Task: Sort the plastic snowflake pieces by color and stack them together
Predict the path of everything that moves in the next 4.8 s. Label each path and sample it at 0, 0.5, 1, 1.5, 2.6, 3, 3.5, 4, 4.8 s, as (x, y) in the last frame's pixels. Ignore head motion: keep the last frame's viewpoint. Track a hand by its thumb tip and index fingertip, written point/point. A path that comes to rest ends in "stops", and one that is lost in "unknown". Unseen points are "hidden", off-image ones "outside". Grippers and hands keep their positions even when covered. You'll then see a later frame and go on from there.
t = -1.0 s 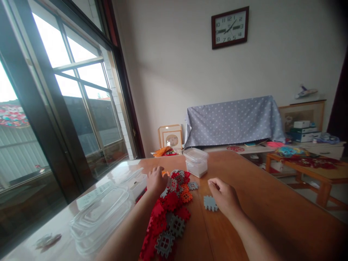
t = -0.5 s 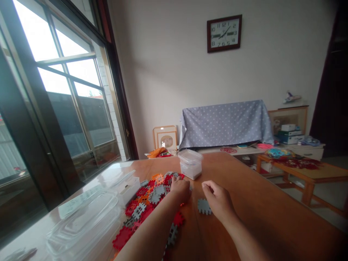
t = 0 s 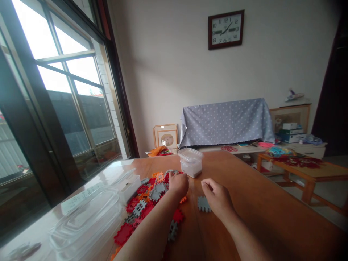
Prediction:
gray solid snowflake piece: hidden hidden hidden (154, 204) (148, 205) (148, 202) (154, 202) (166, 209) (202, 201)
left hand: (186, 180)/(186, 181) (153, 187)/(154, 183) (163, 193)/(167, 191) (156, 189)/(156, 193) (150, 189)/(149, 191) (143, 185)/(150, 187) (156, 196)/(156, 189) (160, 188)/(169, 193) (156, 187)/(162, 191)
right hand: (204, 183)/(203, 187) (202, 186)/(202, 191) (202, 185)/(202, 191) (199, 188)/(200, 193) (198, 193)/(199, 195) (198, 192)/(199, 196) (204, 188)/(204, 186) (176, 222)/(174, 196) (204, 204)/(203, 190)

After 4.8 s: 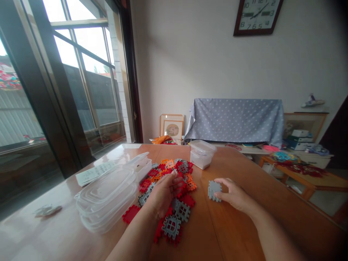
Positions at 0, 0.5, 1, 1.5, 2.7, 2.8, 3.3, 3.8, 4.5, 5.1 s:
gray solid snowflake piece: hidden hidden hidden hidden hidden hidden (193, 190) (214, 189) (214, 193) hidden
left hand: (175, 172)/(178, 176) (175, 173)/(177, 177) (175, 174)/(176, 177) (174, 173)/(173, 175) (169, 182)/(168, 182) (172, 174)/(172, 178) (191, 187)/(188, 188) (185, 181)/(183, 182) (174, 174)/(172, 177) (158, 175)/(158, 175)
right hand: (216, 194)/(214, 181) (217, 198)/(214, 185) (219, 200)/(213, 183) (220, 201)/(211, 185) (213, 187)/(213, 179) (212, 184)/(211, 178) (199, 198)/(195, 178) (216, 191)/(212, 178) (216, 194)/(214, 184) (201, 195)/(199, 197)

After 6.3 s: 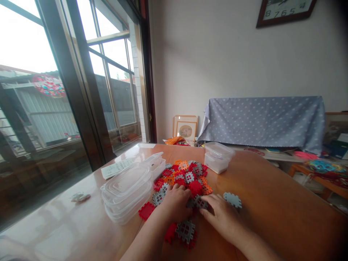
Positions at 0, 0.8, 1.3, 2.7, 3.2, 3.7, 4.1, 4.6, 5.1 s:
gray solid snowflake piece: hidden (190, 183) (209, 189) (233, 198) stops
left hand: (191, 213)/(192, 202) (188, 180)/(188, 186) (207, 189)/(208, 189) (204, 187)/(198, 187) (186, 179)/(185, 179) (194, 204)/(196, 196) (192, 196)/(194, 196) (194, 193)/(195, 193) (194, 194)/(193, 194)
right hand: (204, 210)/(200, 201) (202, 208)/(200, 200) (217, 189)/(210, 187) (237, 204)/(232, 190) (229, 190)/(225, 185) (203, 216)/(199, 195) (209, 207)/(203, 196) (235, 209)/(232, 183) (237, 211)/(228, 188)

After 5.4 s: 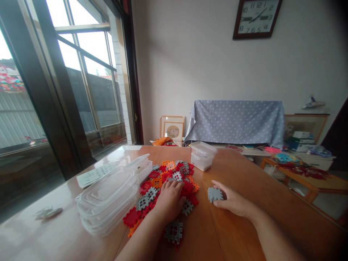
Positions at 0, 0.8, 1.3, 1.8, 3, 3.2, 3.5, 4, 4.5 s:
gray solid snowflake piece: (215, 194) (215, 194) (214, 192) (207, 182) (205, 180) (205, 181) (205, 181) (206, 181) hidden
right hand: (217, 202)/(213, 182) (217, 204)/(211, 181) (214, 202)/(209, 184) (207, 191)/(203, 174) (205, 185)/(201, 175) (206, 188)/(201, 174) (207, 187)/(202, 175) (206, 188)/(202, 175) (198, 179)/(195, 174)

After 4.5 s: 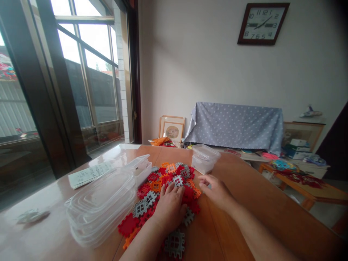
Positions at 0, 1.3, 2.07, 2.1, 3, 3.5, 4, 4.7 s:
red solid snowflake piece: hidden hidden hidden hidden (194, 205) (193, 207) (197, 203) (201, 208)
left hand: (185, 206)/(186, 190) (196, 217)/(196, 215) (198, 218)/(195, 212) (198, 219)/(196, 213) (191, 209)/(193, 205) (196, 217)/(194, 209) (199, 214)/(196, 202) (198, 207)/(194, 195)
right hand: (201, 184)/(198, 179) (221, 215)/(214, 209) (202, 218)/(201, 213) (202, 218)/(201, 214) (199, 209)/(195, 208) (201, 210)/(199, 208) (204, 207)/(202, 204) (207, 218)/(199, 193)

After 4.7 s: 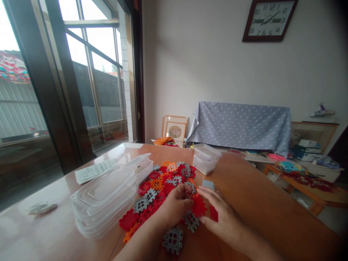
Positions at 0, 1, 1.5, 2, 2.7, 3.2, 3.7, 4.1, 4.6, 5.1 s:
red solid snowflake piece: (199, 206) (218, 211) (220, 212) (218, 208) hidden hidden hidden (215, 214) (215, 214) hidden
red solid snowflake piece: hidden hidden hidden hidden hidden hidden (183, 193) (191, 197) (198, 213) (217, 206)
gray window snowflake piece: (192, 221) (192, 221) (192, 221) (192, 221) (192, 221) (199, 215) (200, 213) (188, 218) stops
left hand: (196, 205)/(193, 193) (193, 190)/(187, 190) (191, 190)/(186, 190) (191, 190)/(186, 191) (176, 201)/(179, 200) (186, 227)/(186, 213) (183, 197)/(180, 205) (191, 188)/(187, 195) (201, 200)/(195, 197) (184, 183)/(182, 184)
right hand: (206, 216)/(198, 191) (223, 221)/(214, 203) (222, 221)/(216, 210) (220, 218)/(211, 200) (198, 225)/(195, 209) (201, 225)/(195, 216) (201, 221)/(197, 213) (203, 211)/(199, 200) (205, 224)/(195, 201) (222, 210)/(217, 196)

